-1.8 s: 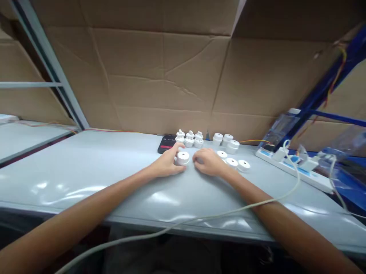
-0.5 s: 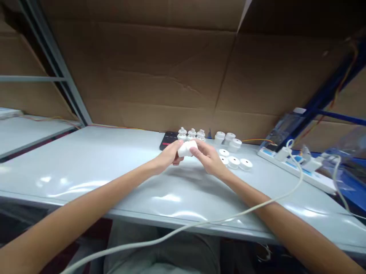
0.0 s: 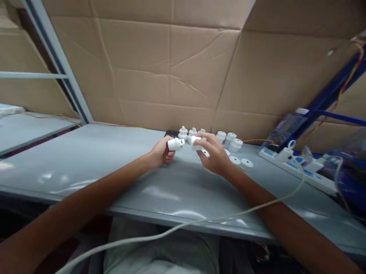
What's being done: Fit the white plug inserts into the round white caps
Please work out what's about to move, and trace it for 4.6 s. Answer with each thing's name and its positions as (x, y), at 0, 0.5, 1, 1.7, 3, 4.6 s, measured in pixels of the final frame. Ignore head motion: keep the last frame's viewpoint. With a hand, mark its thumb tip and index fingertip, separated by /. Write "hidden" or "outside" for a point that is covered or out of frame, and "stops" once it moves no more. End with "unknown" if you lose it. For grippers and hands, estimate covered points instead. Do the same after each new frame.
round white cap: (196, 142) (198, 159) (201, 156) (210, 153) hidden hidden
white plug insert: (176, 144) (186, 154) (187, 158) (187, 160) hidden hidden
round white cap: (246, 164) (246, 164) (246, 164) (246, 164) (246, 164) (226, 163)
round white cap: (234, 161) (234, 161) (234, 161) (234, 161) (234, 161) (217, 154)
left hand: (176, 140)/(179, 147) (190, 156)/(182, 151) (192, 162)/(185, 155) (192, 164)/(185, 157) (203, 152)/(208, 150) (217, 134)/(216, 132)
right hand: (197, 150)/(190, 147) (198, 163)/(191, 158) (196, 156)/(196, 154) (204, 152)/(209, 152) (206, 153)/(207, 150) (214, 147)/(214, 143)

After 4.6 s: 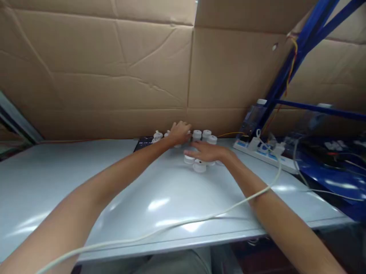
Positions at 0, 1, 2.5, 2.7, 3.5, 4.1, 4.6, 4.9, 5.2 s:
round white cap: (212, 139) (212, 139) (191, 151) (183, 151) (190, 163) (187, 168) stops
white plug insert: hidden hidden hidden (177, 149) (170, 142) (194, 148) (191, 146) (188, 144) (187, 143)
round white cap: (200, 167) (158, 190) (153, 200) stops
round white cap: (189, 158) (162, 174) (159, 186) stops
left hand: (191, 136)/(190, 134) (173, 186)/(175, 160) (189, 153)/(189, 144) (182, 145)/(180, 150) (170, 138)/(170, 141) (186, 165)/(186, 155) (186, 169)/(190, 164) stops
right hand: (186, 151)/(189, 146) (169, 171)/(164, 162) (186, 138)/(184, 153) (181, 146)/(184, 147) (189, 167)/(184, 159) (188, 152)/(196, 143) (191, 152)/(193, 151) (187, 156)/(187, 149) (187, 156)/(186, 147)

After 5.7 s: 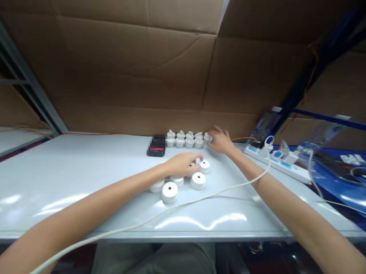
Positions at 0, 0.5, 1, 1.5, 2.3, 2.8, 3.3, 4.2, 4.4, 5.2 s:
round white cap: (208, 137) (215, 146) (211, 152) (213, 155) (210, 160) stops
white plug insert: hidden (209, 147) (206, 153) (207, 149) (210, 144) (213, 145) (208, 140) stops
round white cap: (219, 137) (219, 137) (219, 137) (219, 137) (219, 137) (219, 137) (219, 137) (211, 143) (205, 149) (198, 146)
white plug insert: hidden hidden hidden hidden hidden hidden hidden (205, 143) (198, 148) (188, 146)
left hand: (200, 167)/(204, 163) (206, 162)/(207, 143) (212, 159)/(207, 153) unknown
right hand: (209, 142)/(208, 135) (212, 139)/(211, 148) (207, 138)/(206, 148) (208, 159)/(201, 154) (207, 148)/(210, 139) (212, 152)/(211, 144) (210, 148)/(204, 138) (211, 134)/(212, 141) (203, 136)/(202, 147) (197, 149)/(193, 145)

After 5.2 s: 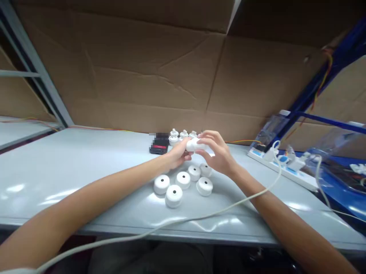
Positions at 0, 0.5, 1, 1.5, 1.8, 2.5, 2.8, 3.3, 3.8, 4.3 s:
round white cap: (206, 170) (206, 170) (206, 170) (206, 170) (206, 170) (206, 170) (206, 170) (206, 170) (198, 180) hidden
round white cap: (214, 160) (214, 160) (214, 160) (214, 160) (214, 160) (214, 160) (214, 160) (214, 160) (210, 175) hidden
round white cap: (202, 145) (212, 151) (207, 157) (209, 158) (210, 158) (212, 158) (212, 158) (212, 158) hidden hidden
white plug insert: (192, 145) (195, 139) (199, 151) (203, 153) (203, 150) (215, 146) (214, 145) stops
round white cap: (183, 180) (183, 180) (183, 180) (183, 180) (183, 180) (183, 180) (183, 180) (183, 180) (173, 189) (176, 180)
round white cap: (204, 186) (204, 186) (204, 186) (204, 186) (204, 186) (204, 186) (204, 186) (204, 186) (204, 186) (192, 185)
round white cap: (194, 172) (194, 172) (194, 172) (194, 172) (194, 172) (194, 172) (194, 172) (194, 172) (185, 175) (182, 169)
round white cap: (162, 184) (162, 184) (162, 184) (162, 184) (162, 184) (162, 184) (162, 184) (162, 184) (157, 190) hidden
left hand: (194, 137)/(194, 142) (193, 139)/(191, 140) (199, 155)/(197, 151) (201, 160)/(200, 154) (199, 160)/(199, 155) (201, 166)/(205, 165) (201, 166)/(204, 166) (190, 163)/(189, 163) (191, 180)/(192, 161) (187, 202)/(190, 168)
right hand: (200, 149)/(197, 145) (207, 152)/(205, 150) (197, 161)/(198, 156) (200, 157)/(197, 151) (199, 152)/(200, 149) (214, 149)/(216, 142) (214, 149)/(215, 143) (213, 148)/(214, 142) (198, 169)/(193, 159) (191, 183)/(185, 164)

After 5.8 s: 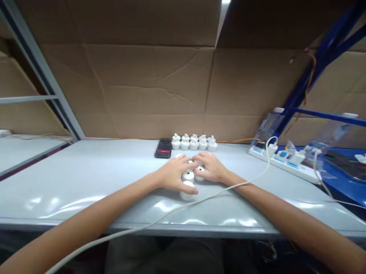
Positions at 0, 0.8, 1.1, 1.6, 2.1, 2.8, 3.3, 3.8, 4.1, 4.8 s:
round white cap: hidden (208, 159) (212, 156) (218, 148) (218, 150) (218, 150) hidden hidden hidden hidden
white plug insert: (212, 145) (212, 145) (212, 145) (212, 145) (212, 146) (206, 143) (187, 160) (189, 165) (187, 164) (191, 172)
round white cap: hidden (209, 169) (209, 169) (209, 169) (209, 169) (209, 169) (209, 169) (209, 169) (209, 169) (199, 172)
left hand: (196, 195)/(200, 169) (193, 173)/(193, 162) (190, 167)/(191, 163) (190, 167)/(190, 165) (191, 167)/(190, 167) (193, 169)/(191, 151) (189, 164)/(192, 156) (194, 174)/(194, 160) (192, 172)/(193, 158) (200, 182)/(196, 167)
right hand: (193, 169)/(193, 165) (205, 156)/(203, 156) (208, 154)/(208, 154) (218, 146)/(215, 142) (210, 148)/(213, 143) (204, 147)/(205, 139) (197, 158)/(194, 156) (198, 160)/(199, 162) (201, 153)/(200, 160) (204, 156)/(200, 165)

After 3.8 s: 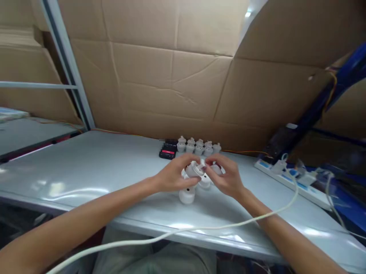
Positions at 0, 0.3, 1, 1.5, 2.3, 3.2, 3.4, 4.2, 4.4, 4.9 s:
white plug insert: (197, 169) (195, 167) (198, 177) (193, 164) (190, 163) (188, 160) stops
round white cap: (216, 170) (216, 170) (207, 178) (204, 165) (201, 164) stops
left hand: (199, 179)/(200, 165) (197, 176)/(199, 163) (205, 188)/(201, 172) (201, 163)/(199, 165) (198, 169)/(197, 158) (197, 162)/(192, 156) (196, 163)/(192, 155) (197, 164)/(193, 156) (196, 162)/(193, 157) (196, 166)/(194, 156)
right hand: (205, 165)/(206, 167) (209, 159)/(207, 166) (212, 162)/(207, 171) (203, 173)/(203, 160) (201, 171)/(201, 159) (203, 168)/(204, 156) (205, 166)/(202, 157) (201, 171)/(203, 159) (199, 173)/(201, 159) (201, 171)/(201, 162)

